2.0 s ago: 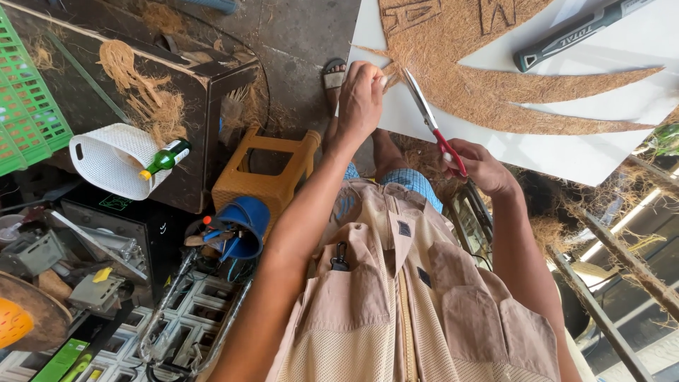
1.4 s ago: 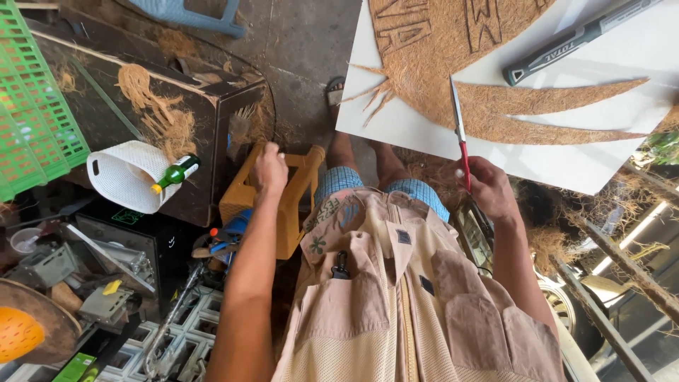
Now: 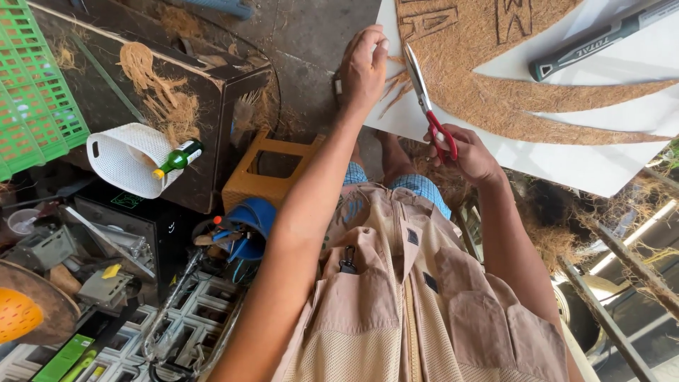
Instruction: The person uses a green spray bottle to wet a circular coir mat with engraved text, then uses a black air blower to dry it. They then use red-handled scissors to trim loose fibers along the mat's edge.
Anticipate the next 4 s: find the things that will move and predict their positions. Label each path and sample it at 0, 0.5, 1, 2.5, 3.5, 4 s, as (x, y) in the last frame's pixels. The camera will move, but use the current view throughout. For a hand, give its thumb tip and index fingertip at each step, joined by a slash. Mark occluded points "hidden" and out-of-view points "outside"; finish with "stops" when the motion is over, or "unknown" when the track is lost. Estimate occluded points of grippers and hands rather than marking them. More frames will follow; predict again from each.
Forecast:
red-handled scissors: (428, 109) (418, 111) (433, 102) (384, 114) (340, 76) (338, 77)
left hand: (383, 43)/(383, 46) (385, 43)/(384, 43) (397, 34)/(403, 27) (349, 48)/(354, 39) (356, 34)/(391, 26) (358, 36)/(392, 29)
right hand: (435, 139)/(427, 140) (426, 144)/(425, 147) (434, 132)/(427, 133) (375, 136)/(361, 131) (316, 90)/(306, 85) (313, 91)/(305, 86)

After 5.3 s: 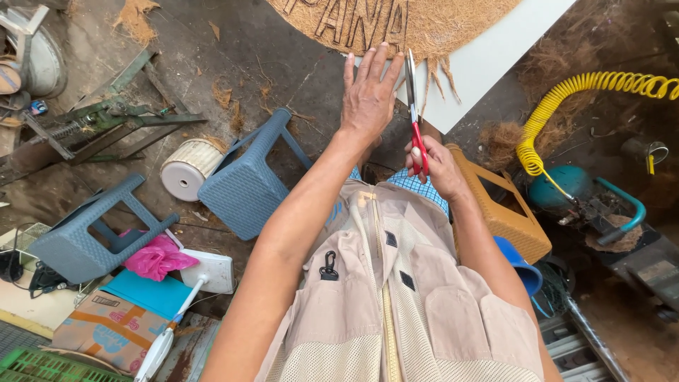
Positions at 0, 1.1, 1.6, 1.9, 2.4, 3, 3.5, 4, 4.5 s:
red-handled scissors: (414, 118) (415, 107) (415, 105) (415, 102) (483, 102) (507, 100) (537, 81) (558, 58) (587, 46)
left hand: (391, 92)/(400, 56) (390, 94)/(399, 56) (389, 93)/(398, 55) (390, 93)/(399, 55) (387, 87)/(405, 47) (426, 94)/(426, 43) (460, 50)/outside (490, 65)/(471, 11) (498, 123)/(500, 107)
right hand: (412, 150)/(406, 151) (413, 138)/(405, 142) (412, 136)/(406, 140) (410, 137)/(407, 138) (472, 133)/(459, 134) (498, 138)/(487, 137) (528, 120)/(519, 120) (551, 104)/(541, 105) (628, 77)/(603, 65)

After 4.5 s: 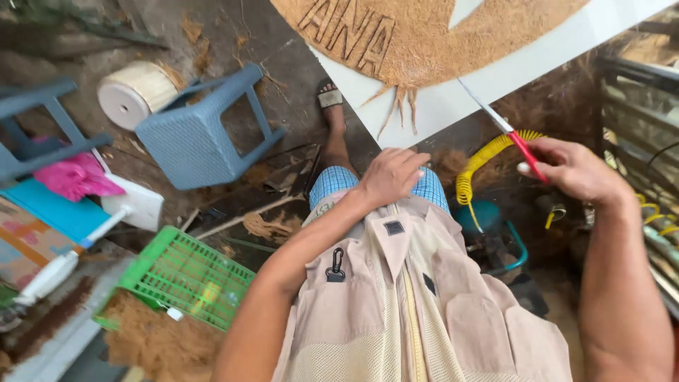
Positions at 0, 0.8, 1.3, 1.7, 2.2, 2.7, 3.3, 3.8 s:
red-handled scissors: (506, 128) (458, 102) (407, 153) (373, 154) (364, 155) (359, 146) stops
left hand: (422, 167)/(428, 154) (379, 95)/(382, 86) (367, 93)/(369, 89) (373, 99)/(377, 89) (369, 90)/(369, 91) (369, 92)/(366, 93) (365, 85)/(360, 87) (364, 84)/(360, 86)
right hand: (522, 167)/(513, 148) (490, 126)/(483, 135) (415, 187)/(399, 186) (366, 186)/(353, 180) (351, 185)/(343, 179) (349, 176)/(339, 171) (346, 177)/(335, 170) (345, 172)/(336, 169)

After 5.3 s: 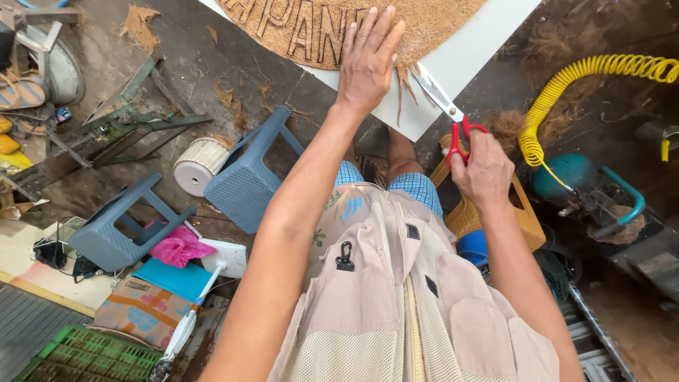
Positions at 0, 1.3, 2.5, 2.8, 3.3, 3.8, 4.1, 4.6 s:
red-handled scissors: (454, 115) (464, 77) (460, 144) (441, 161) (478, 93) (479, 48) (480, 44) (470, 52)
left hand: (387, 54)/(400, 22) (374, 54)/(396, 23) (378, 122)/(383, 84) (352, 129)/(346, 99) (383, 128)/(375, 122) (380, 119)/(385, 120) (378, 119)/(382, 119) (377, 120)/(379, 118)
right hand: (455, 152)/(470, 140) (489, 113)/(492, 95) (450, 178)/(449, 169) (448, 193)/(446, 179) (513, 114)/(507, 110) (531, 27)/(515, 41) (535, 30)/(515, 37) (521, 44)/(515, 49)

